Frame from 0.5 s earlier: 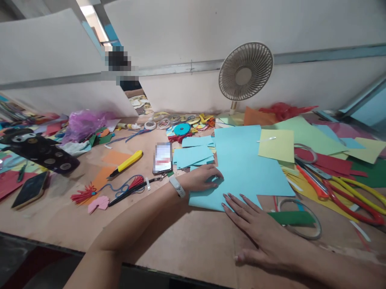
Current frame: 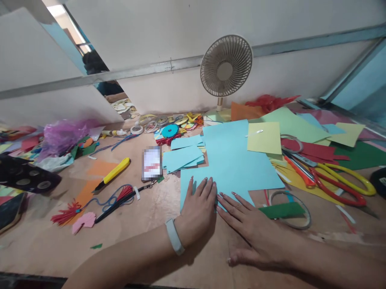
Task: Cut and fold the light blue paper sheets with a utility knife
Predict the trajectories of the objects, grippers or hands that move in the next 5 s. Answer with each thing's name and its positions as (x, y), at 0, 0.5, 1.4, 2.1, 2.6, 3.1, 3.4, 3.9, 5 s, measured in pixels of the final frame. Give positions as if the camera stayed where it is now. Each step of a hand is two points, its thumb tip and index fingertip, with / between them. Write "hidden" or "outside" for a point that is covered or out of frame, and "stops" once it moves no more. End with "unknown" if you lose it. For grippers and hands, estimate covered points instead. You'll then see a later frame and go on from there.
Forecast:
red-orange utility knife: (300, 170) (300, 170) (300, 170) (294, 161) (316, 154) (279, 181) (280, 191) stops
left hand: (214, 203)/(218, 186) (189, 206)/(194, 188) (212, 238)/(219, 205) (216, 255)/(221, 210) (225, 226)/(224, 182) (221, 211)/(226, 184) (220, 208)/(226, 184) (219, 206)/(228, 185) (218, 205)/(228, 184)
right hand: (231, 264)/(214, 208) (256, 262)/(239, 206) (236, 260)/(224, 209) (299, 165)/(295, 161) (323, 164)/(323, 166) (283, 176)/(301, 187) (285, 186)/(310, 192) (286, 186)/(308, 196) (285, 186)/(309, 196)

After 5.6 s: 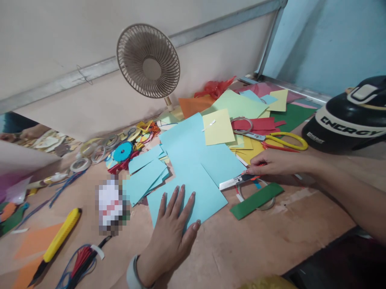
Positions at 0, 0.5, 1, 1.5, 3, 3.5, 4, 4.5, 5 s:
light blue paper sheet: (187, 197) (186, 199) (171, 214) (172, 229) (170, 226) (172, 226) (172, 224) (172, 223) (173, 221)
red-orange utility knife: (243, 178) (247, 184) (218, 180) (216, 182) (218, 194) (216, 203) (216, 207) (212, 216) (209, 222)
left hand: (195, 220)/(197, 194) (197, 221)/(196, 195) (194, 234)/(186, 207) (197, 239)/(197, 201) (192, 228)/(198, 202) (189, 225)/(192, 197) stops
right hand: (244, 173)/(265, 172) (252, 194)/(256, 181) (219, 185)/(218, 178) (217, 182)/(211, 179) (224, 191)/(214, 188) (222, 201)/(212, 198) (223, 207)/(214, 204) (218, 213)/(212, 213) (215, 221)/(209, 218)

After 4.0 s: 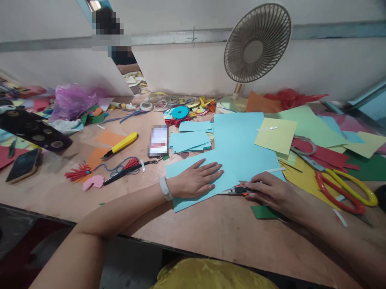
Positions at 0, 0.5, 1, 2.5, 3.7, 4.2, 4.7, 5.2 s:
red-orange utility knife: (242, 190) (238, 193) (232, 196) (226, 191) (222, 194) (227, 195) (223, 194) (221, 194)
left hand: (215, 187)/(226, 172) (214, 187)/(225, 172) (215, 188)/(225, 173) (204, 182)/(210, 167) stops
right hand: (250, 194)/(242, 187) (245, 195)/(239, 191) (240, 198)/(234, 193) (233, 194)/(227, 187) (227, 197)/(224, 189) (230, 201)/(230, 193) (227, 198)/(225, 192) (227, 198)/(224, 191)

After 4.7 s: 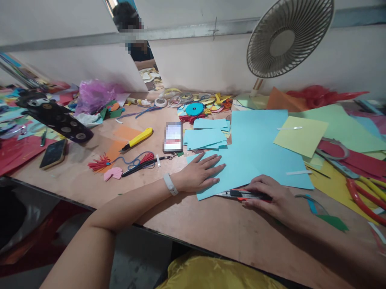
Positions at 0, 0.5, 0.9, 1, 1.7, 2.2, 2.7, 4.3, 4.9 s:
light blue paper sheet: (221, 173) (221, 173) (220, 174) (220, 174) (220, 173) (222, 173) (226, 174) (261, 169) (256, 168)
light blue rectangular paper piece: hidden hidden hidden hidden hidden hidden hidden (269, 149) (260, 146)
red-orange utility knife: (241, 194) (239, 195) (238, 197) (235, 196) (243, 187) (289, 152) (317, 167) stops
right hand: (245, 199)/(242, 193) (246, 199)/(241, 192) (244, 199)/(238, 192) (242, 200)/(237, 193) (253, 190)/(247, 185) (286, 155)/(287, 151) (260, 166)/(260, 161) (287, 150)/(292, 161) (282, 151)/(284, 160)

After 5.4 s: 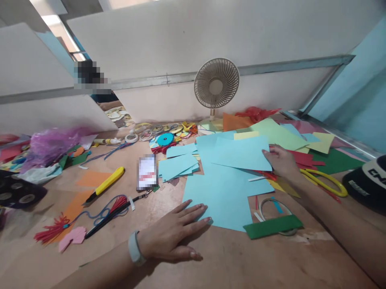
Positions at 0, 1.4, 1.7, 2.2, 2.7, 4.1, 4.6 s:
light blue paper sheet: (217, 202) (205, 205) (206, 205) (208, 202) (204, 201) stops
left hand: (199, 262)/(213, 220) (193, 232)/(197, 231) (197, 221)/(191, 225) (195, 213)/(189, 224) (196, 211)/(189, 220) stops

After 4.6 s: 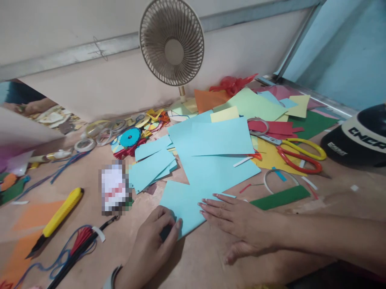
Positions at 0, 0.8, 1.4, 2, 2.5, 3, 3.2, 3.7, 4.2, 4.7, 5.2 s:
light blue paper sheet: (188, 206) (186, 207) (187, 208) (189, 208) (186, 210) (186, 215) (183, 213) (189, 211) (194, 218) (187, 234) (203, 197)
left hand: (180, 221)/(173, 235) (179, 220)/(174, 234) (177, 225)/(189, 210) (191, 235)/(209, 219) (175, 252)/(189, 233) (160, 263)/(178, 246) (162, 262)/(178, 244) (157, 260)/(179, 244) (167, 264)/(179, 240) (165, 236)/(153, 187) (182, 236)/(190, 224)
right hand: (227, 259)/(201, 214) (227, 264)/(200, 216) (226, 263)/(201, 217) (238, 252)/(216, 209) (240, 244)/(221, 208) (237, 247)/(218, 211) (222, 279)/(198, 226) (240, 218)/(228, 192) (224, 206)/(215, 192) (229, 219)/(220, 220) (222, 194)/(201, 193)

